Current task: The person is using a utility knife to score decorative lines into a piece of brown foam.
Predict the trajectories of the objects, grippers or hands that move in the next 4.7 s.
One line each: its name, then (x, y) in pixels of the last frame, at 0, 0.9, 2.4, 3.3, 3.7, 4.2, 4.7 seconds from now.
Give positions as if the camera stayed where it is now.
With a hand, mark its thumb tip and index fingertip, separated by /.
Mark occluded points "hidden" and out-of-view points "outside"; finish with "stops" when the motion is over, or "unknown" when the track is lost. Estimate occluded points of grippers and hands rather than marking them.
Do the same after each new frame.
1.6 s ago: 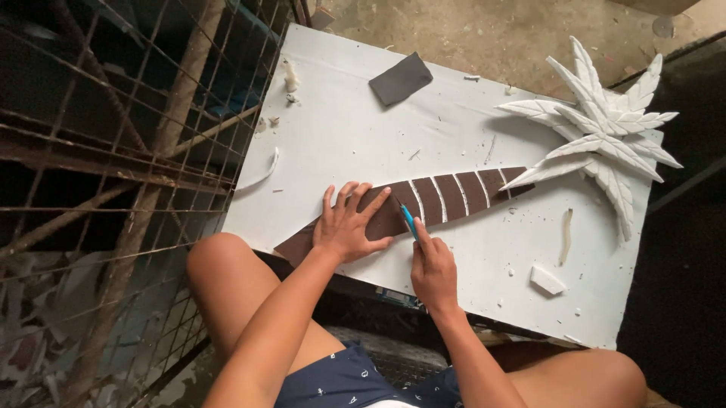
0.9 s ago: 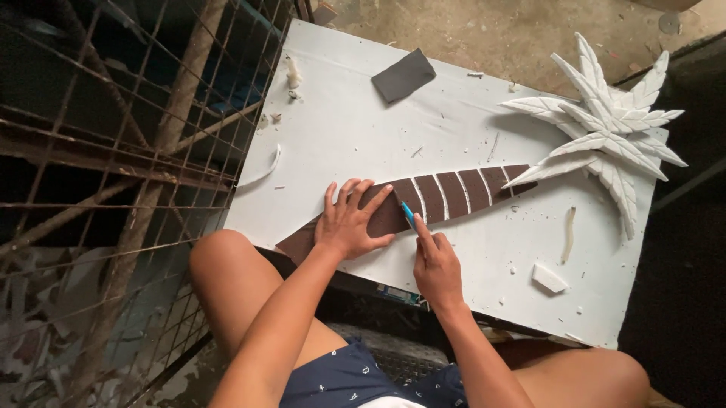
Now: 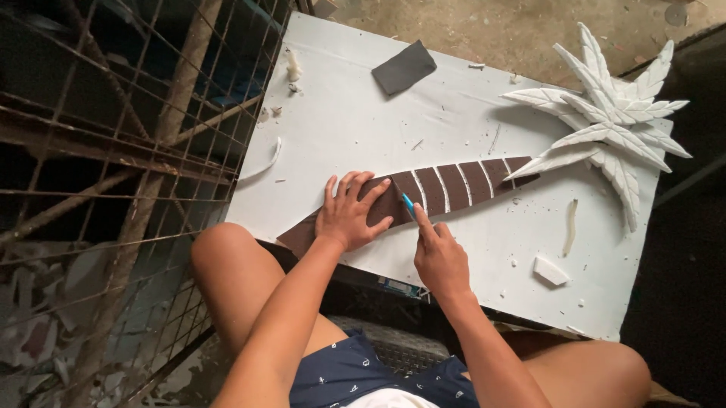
blue utility knife: (410, 206) (413, 223) (412, 260) (413, 204) (410, 206) (415, 223) (412, 248)
right hand: (423, 238)/(416, 206) (419, 253)/(419, 222) (408, 295)/(421, 263) (426, 231)/(421, 204) (423, 233)/(417, 206) (422, 250)/(420, 222) (414, 276)/(418, 248)

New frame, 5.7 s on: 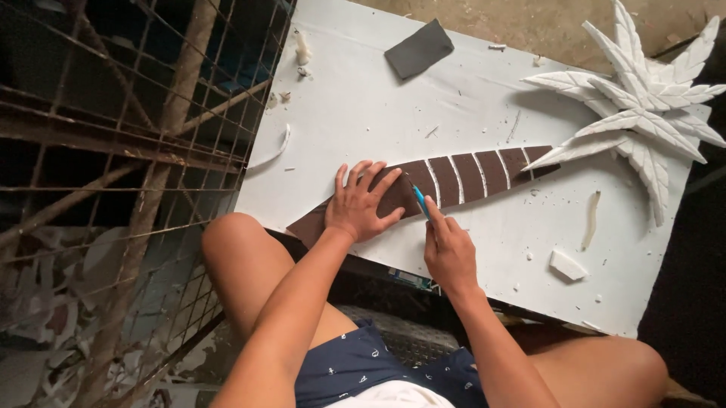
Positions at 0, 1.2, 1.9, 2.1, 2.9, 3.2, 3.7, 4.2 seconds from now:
blue utility knife: (420, 201) (416, 196) (419, 206) (420, 209) (418, 232) (418, 241) (417, 250) (431, 211)
right hand: (431, 227)/(426, 200) (429, 230)/(422, 198) (430, 238)/(426, 206) (429, 241)/(426, 210) (419, 265)/(425, 233) (418, 276)/(426, 242) (414, 285)/(426, 252) (434, 235)/(436, 208)

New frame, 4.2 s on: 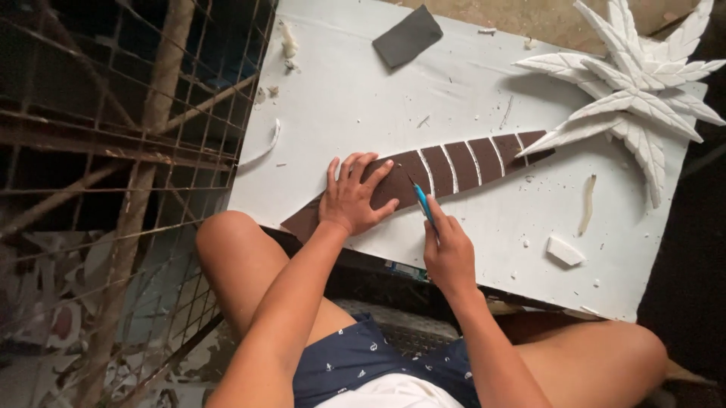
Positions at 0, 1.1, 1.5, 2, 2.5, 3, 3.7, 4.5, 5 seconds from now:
blue utility knife: (423, 202) (411, 187) (413, 195) (416, 218) (413, 240) (447, 181) (447, 169) (427, 187) (424, 187)
left hand: (395, 204)/(390, 164) (393, 204)/(391, 161) (393, 204)/(391, 163) (395, 204)/(390, 163) (394, 204)/(390, 162) (396, 203)/(399, 166) (427, 253)/(421, 250) (392, 193)/(399, 165) (392, 192)/(401, 164)
right hand: (428, 226)/(428, 198) (425, 215)/(418, 187) (424, 223)/(419, 194) (418, 243)/(421, 217) (414, 269)/(419, 243) (448, 202)/(447, 192) (449, 186)/(448, 180) (434, 202)/(431, 179) (432, 203)/(429, 179)

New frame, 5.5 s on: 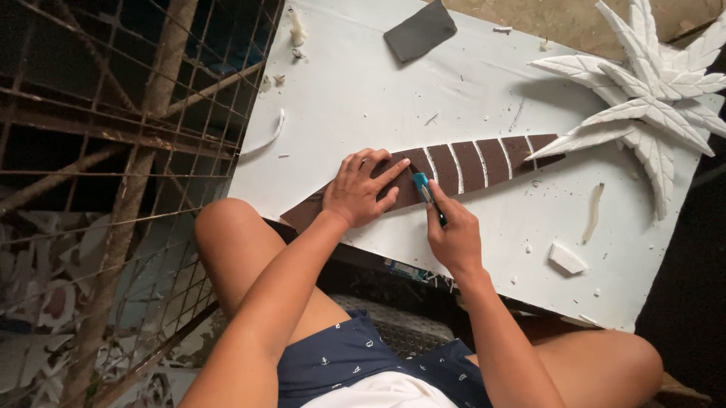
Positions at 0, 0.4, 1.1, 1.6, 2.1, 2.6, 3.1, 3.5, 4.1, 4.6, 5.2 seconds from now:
blue utility knife: (424, 188) (431, 185) (432, 191) (435, 199) (434, 211) (435, 221) (434, 235) (432, 241) (445, 222) (429, 187) (431, 188)
left hand: (397, 192)/(407, 163) (396, 193)/(398, 165) (396, 192)/(395, 167) (397, 192)/(395, 168) (396, 192)/(394, 168) (397, 192)/(393, 168) (396, 192)/(392, 169) (396, 192)/(392, 168) (396, 192)/(394, 168) (396, 192)/(402, 163) (396, 192)/(396, 167)
right hand: (430, 207)/(428, 182) (438, 204)/(434, 177) (444, 207)/(438, 183) (447, 216)/(441, 193) (444, 229)/(441, 206) (443, 240)/(441, 216) (441, 255)/(441, 231) (436, 260)/(437, 236) (449, 243)/(450, 219) (434, 203)/(434, 181) (439, 203)/(435, 183)

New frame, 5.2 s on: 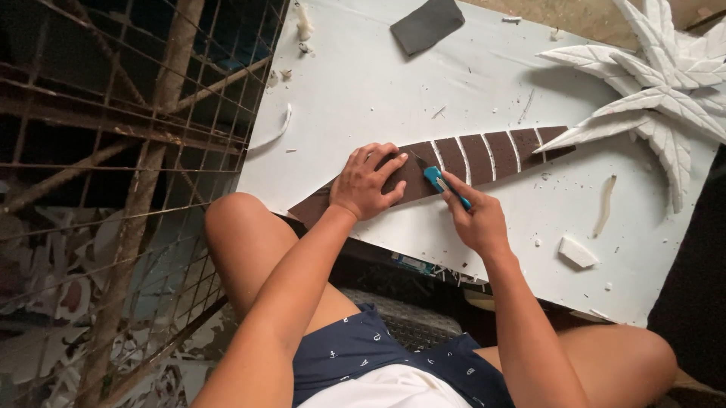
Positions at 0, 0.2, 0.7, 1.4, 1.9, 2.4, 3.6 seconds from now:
blue utility knife: (438, 181) (438, 187) (440, 200) (439, 219) (437, 229) (442, 240) (417, 185)
right hand: (446, 196)/(443, 176) (447, 202)/(444, 182) (445, 216)/(444, 195) (444, 235)/(445, 213) (441, 247)/(445, 224) (449, 258)/(451, 234) (418, 207)/(421, 178)

